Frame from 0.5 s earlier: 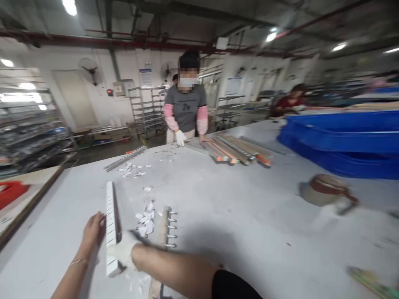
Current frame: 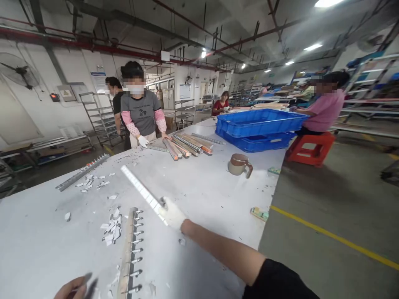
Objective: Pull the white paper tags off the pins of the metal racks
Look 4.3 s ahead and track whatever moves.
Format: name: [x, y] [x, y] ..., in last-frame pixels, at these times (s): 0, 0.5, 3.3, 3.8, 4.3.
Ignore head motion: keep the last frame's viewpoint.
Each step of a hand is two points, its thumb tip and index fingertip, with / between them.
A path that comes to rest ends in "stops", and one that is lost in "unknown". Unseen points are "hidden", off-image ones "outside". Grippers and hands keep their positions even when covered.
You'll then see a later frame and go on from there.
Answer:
white and orange slotted bar: [141, 212] [183, 188] [187, 185] stops
long rack with metal pins: [131, 259] [131, 259] [131, 259] [131, 259] [127, 282]

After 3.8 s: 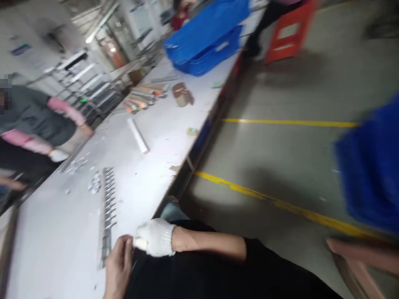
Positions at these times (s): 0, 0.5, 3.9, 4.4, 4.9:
long rack with metal pins: [108, 216] [113, 211] [115, 205] [115, 206] [115, 209]
small cream-handled tool: [140, 243] [125, 242] hidden hidden [131, 227]
left hand: [131, 244]/[132, 244] [116, 253]/[110, 250] [119, 248]/[118, 247] [119, 247]/[117, 248] [116, 246]/[115, 242]
right hand: [135, 246]/[139, 242] [124, 239]/[127, 239] [129, 238]/[132, 234] unknown

